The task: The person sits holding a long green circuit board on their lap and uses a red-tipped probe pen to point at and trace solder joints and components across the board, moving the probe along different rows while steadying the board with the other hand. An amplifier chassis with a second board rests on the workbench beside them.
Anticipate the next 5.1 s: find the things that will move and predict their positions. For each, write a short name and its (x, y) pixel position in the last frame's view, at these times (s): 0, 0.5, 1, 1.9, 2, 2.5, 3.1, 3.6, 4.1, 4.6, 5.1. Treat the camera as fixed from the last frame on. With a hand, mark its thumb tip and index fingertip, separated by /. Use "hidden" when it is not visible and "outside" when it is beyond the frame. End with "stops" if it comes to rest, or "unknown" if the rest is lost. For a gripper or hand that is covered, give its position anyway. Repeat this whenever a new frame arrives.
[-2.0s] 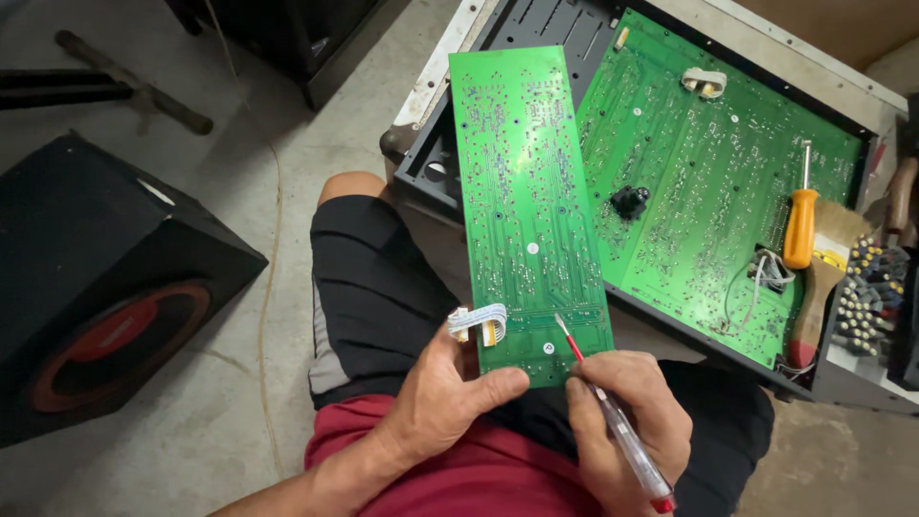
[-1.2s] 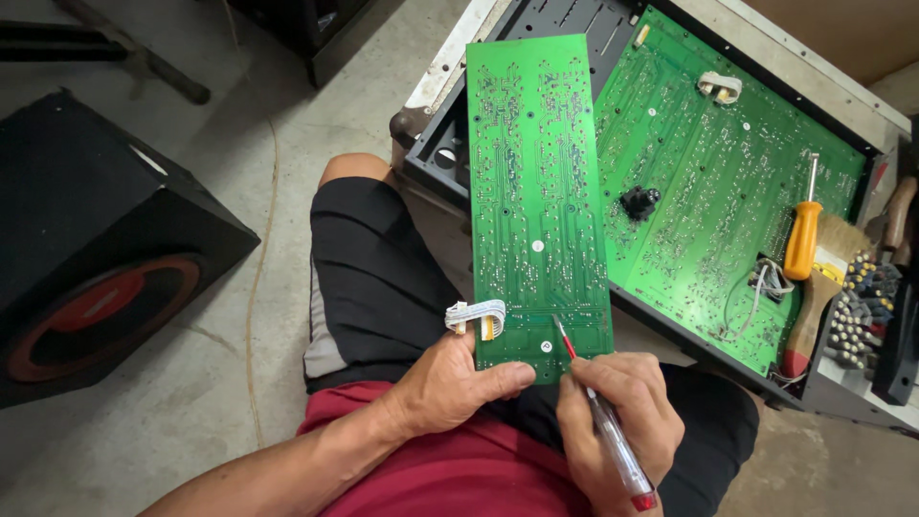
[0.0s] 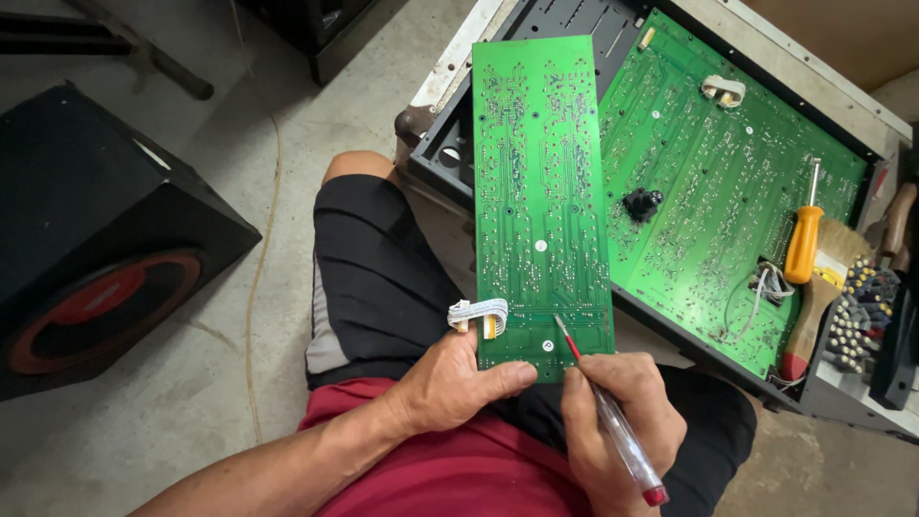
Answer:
red and clear probe pen: (607, 411) (630, 404) (621, 415) (627, 412) (628, 418) (614, 400) (642, 411) (636, 422) (625, 415) (625, 396) (621, 399)
left hand: (528, 372)/(537, 348) (525, 371)/(538, 353) (528, 370)/(530, 366) (527, 369)/(532, 369) (527, 370)/(533, 370) (526, 370)/(534, 366) (532, 390)/(546, 352) stops
right hand: (572, 366)/(590, 362) (590, 361)/(614, 358) (591, 377)/(603, 367) (593, 370)/(604, 363) (597, 375)/(608, 368) (588, 370)/(600, 363) (613, 380)/(634, 364) (606, 382)/(621, 373) (598, 379)/(609, 369) (595, 366)/(611, 356) (592, 364)/(606, 357)

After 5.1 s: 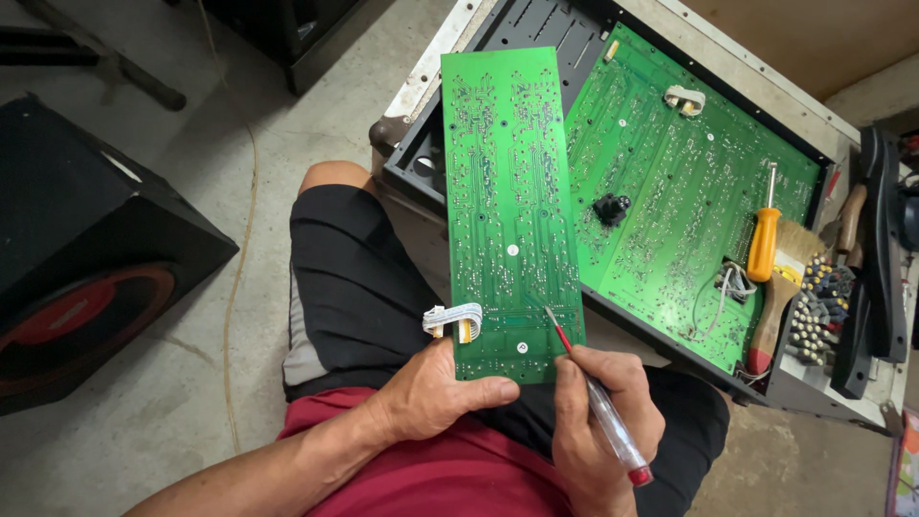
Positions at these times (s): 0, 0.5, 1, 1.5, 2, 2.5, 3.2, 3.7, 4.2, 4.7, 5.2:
red and clear probe pen: (595, 393) (595, 397) (591, 393) (612, 397) (611, 407) (606, 400) (608, 410) (607, 409) (598, 405) stops
right hand: (566, 360)/(580, 352) (565, 363)/(579, 353) (560, 360)/(575, 353) (584, 367)/(597, 357) (577, 370)/(596, 367) (574, 369)/(585, 354) (574, 375)/(586, 367) (573, 372)/(585, 365) stops

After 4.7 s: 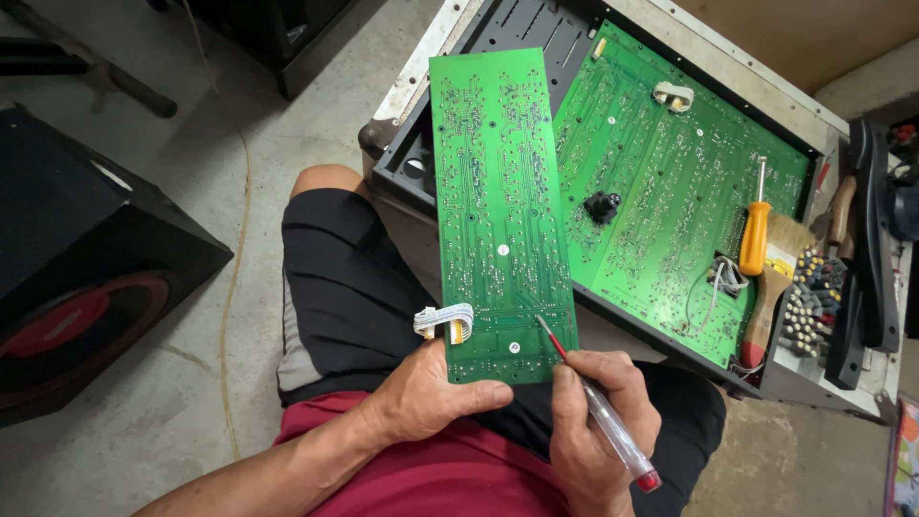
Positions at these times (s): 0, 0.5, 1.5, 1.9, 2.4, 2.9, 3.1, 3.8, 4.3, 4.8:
red and clear probe pen: (593, 401) (596, 401) (597, 397) (602, 399) (613, 398) stops
right hand: (561, 367)/(574, 360) (563, 367)/(577, 359) (565, 362)/(576, 351) (571, 368)/(583, 357) (589, 373)/(601, 355) (579, 371)/(592, 352) (586, 369)/(601, 356) (576, 367)/(589, 362) (580, 366)/(598, 358) (577, 367)/(591, 362)

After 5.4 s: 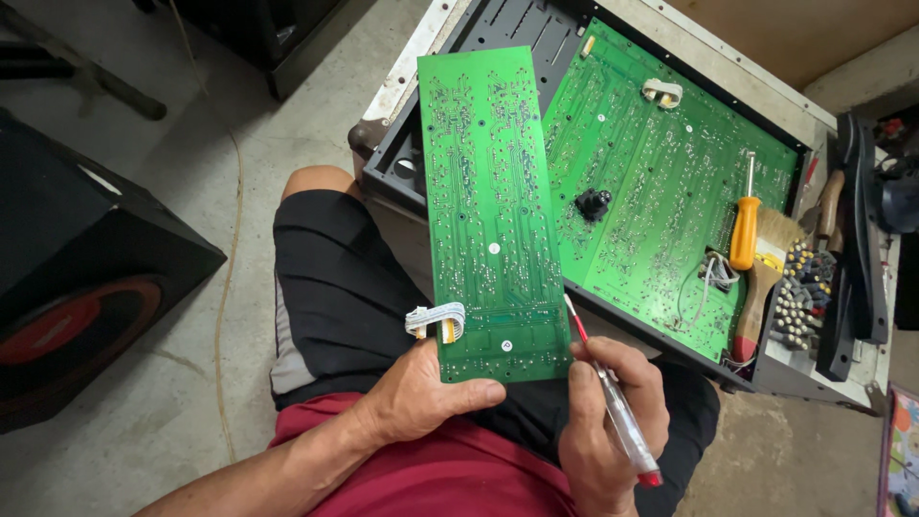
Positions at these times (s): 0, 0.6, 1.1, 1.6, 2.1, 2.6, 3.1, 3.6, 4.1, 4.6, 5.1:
right hand: (581, 365)/(598, 345) (586, 364)/(602, 338) (588, 364)/(603, 343) (576, 364)/(597, 360) (574, 362)/(590, 353) (566, 356)/(582, 351) (563, 356)/(576, 345) (565, 360)/(580, 357) (563, 355)/(579, 344) (573, 361)/(586, 341) (572, 362)/(584, 340)

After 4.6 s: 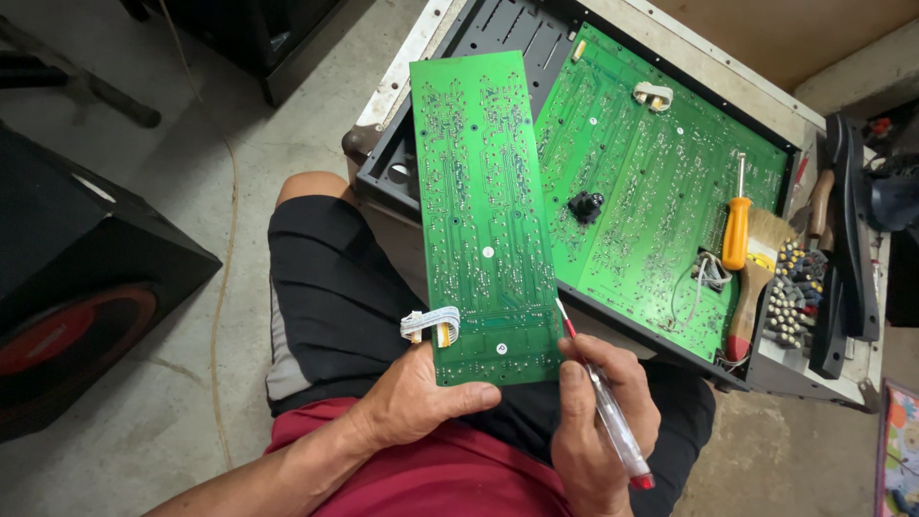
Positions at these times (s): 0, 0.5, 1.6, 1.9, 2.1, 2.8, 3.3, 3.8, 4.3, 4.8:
right hand: (570, 362)/(583, 341) (570, 363)/(581, 340) (576, 369)/(578, 358) (574, 369)/(578, 358) (574, 368)/(578, 356) (577, 369)/(580, 357) (574, 364)/(577, 355) (573, 365)/(575, 356) (575, 363)/(577, 354) (561, 363)/(565, 354)

